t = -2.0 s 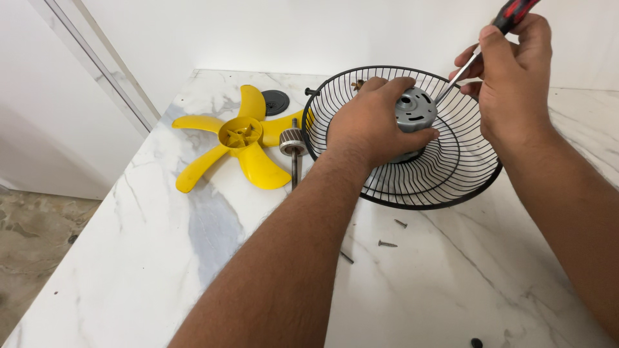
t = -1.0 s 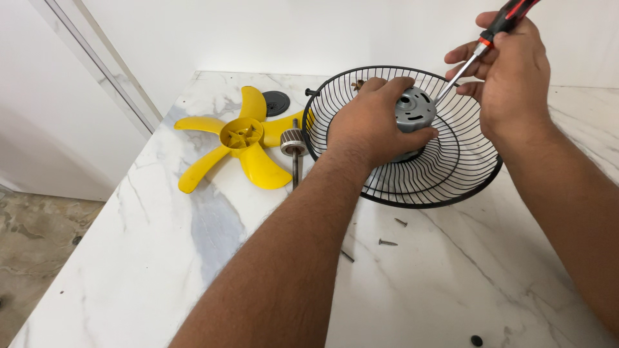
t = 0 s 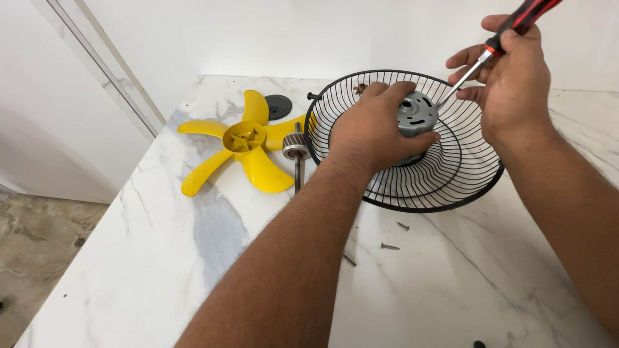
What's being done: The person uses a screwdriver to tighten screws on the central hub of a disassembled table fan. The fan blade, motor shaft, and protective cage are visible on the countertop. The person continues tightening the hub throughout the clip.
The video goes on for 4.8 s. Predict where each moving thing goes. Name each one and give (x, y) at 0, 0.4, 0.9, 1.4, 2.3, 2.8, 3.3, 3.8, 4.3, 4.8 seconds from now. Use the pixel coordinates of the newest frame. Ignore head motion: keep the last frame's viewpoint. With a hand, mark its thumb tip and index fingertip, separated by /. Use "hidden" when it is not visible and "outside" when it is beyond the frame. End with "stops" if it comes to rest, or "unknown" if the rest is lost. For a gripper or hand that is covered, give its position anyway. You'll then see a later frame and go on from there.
red and black screwdriver: (489, 50) (499, 50) (494, 56) (491, 47) (487, 47) (491, 50) (492, 45) (494, 44) (503, 50) (506, 53)
right hand: (512, 34)/(489, 25) (487, 29)/(491, 22) (478, 36)/(494, 29) (484, 29)/(502, 17) (512, 37)/(490, 24) (511, 39)/(492, 24) (499, 41)/(487, 30) (489, 32)/(483, 24) (496, 23)/(492, 29) (494, 27)/(505, 29)

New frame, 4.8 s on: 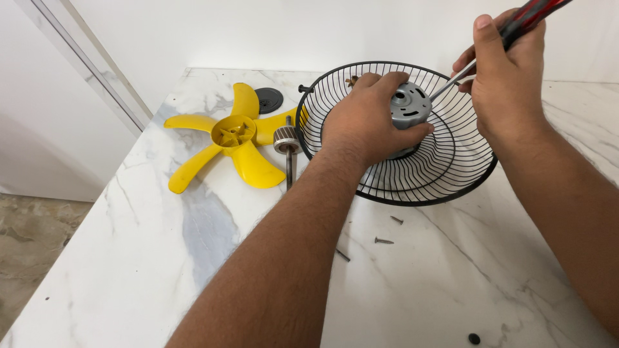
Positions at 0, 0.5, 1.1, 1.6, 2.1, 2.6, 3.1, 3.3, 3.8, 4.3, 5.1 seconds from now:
red and black screwdriver: (497, 44) (497, 42) (491, 41) (492, 35) (492, 43) (487, 38) (487, 38) (481, 35) (474, 32) (483, 35) (467, 30)
right hand: (485, 19)/(496, 20) (491, 17)/(495, 21) (487, 20)/(489, 13) (489, 24)/(487, 14) (506, 39)/(496, 22) (499, 38)/(499, 9) (480, 43)/(491, 13) (472, 55)/(494, 14) (458, 61)/(485, 16) (447, 57)/(473, 25) (453, 67)/(477, 25)

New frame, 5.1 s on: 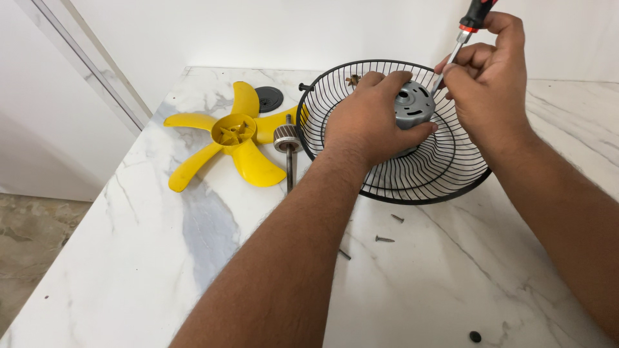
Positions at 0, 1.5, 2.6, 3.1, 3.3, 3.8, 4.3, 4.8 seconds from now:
red and black screwdriver: (468, 30) (479, 35) (487, 37) (475, 29) (490, 34) (476, 27) (495, 33) (493, 30)
right hand: (454, 66)/(478, 24) (459, 63)/(450, 50) (468, 62)/(452, 47) (439, 49)/(455, 44) (460, 58)/(456, 43) (450, 60)/(454, 55) (461, 66)/(452, 50) (464, 66)/(453, 53)

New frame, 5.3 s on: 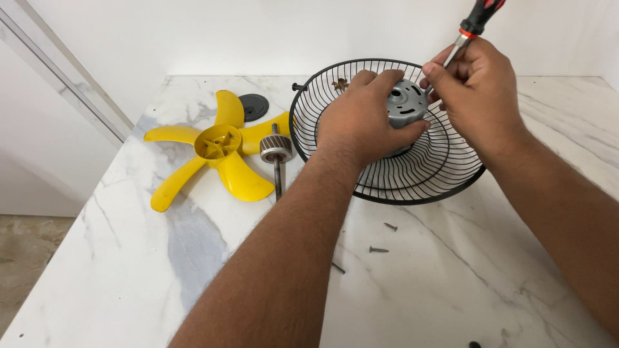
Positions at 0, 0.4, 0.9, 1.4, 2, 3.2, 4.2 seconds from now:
right hand: (430, 67)/(436, 67) (441, 75)/(439, 60) (435, 74)/(435, 64) (426, 73)/(433, 70) (437, 78)/(431, 65) (439, 79)/(433, 66) (428, 78)/(432, 68)

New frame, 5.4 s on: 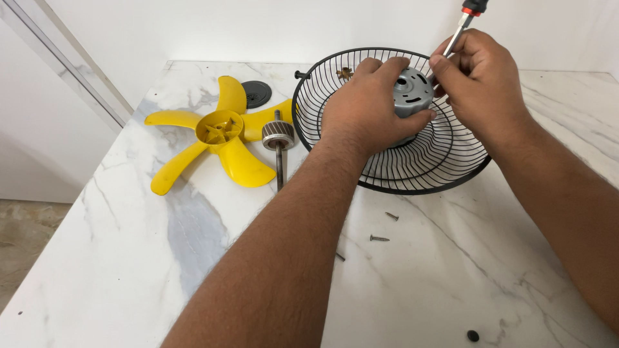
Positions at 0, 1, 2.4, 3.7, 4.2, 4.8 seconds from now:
right hand: (435, 57)/(436, 61) (450, 65)/(436, 50) (438, 58)/(440, 56) (445, 66)/(433, 62) (433, 68)/(435, 66) (440, 61)/(437, 67)

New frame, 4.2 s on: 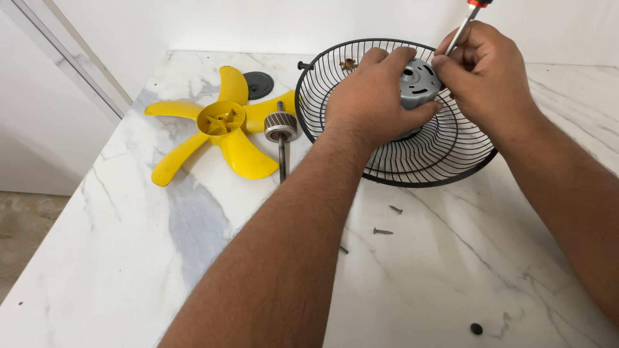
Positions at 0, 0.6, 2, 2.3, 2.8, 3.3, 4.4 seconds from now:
red and black screwdriver: (476, 4) (482, 7) (478, 4) (496, 10) (482, 5) (483, 5) (489, 11)
right hand: (438, 60)/(440, 57) (446, 52)/(442, 58) (443, 50)/(452, 37) (448, 49)/(446, 48) (443, 50)/(441, 50) (440, 49)/(441, 49) (444, 60)/(445, 41)

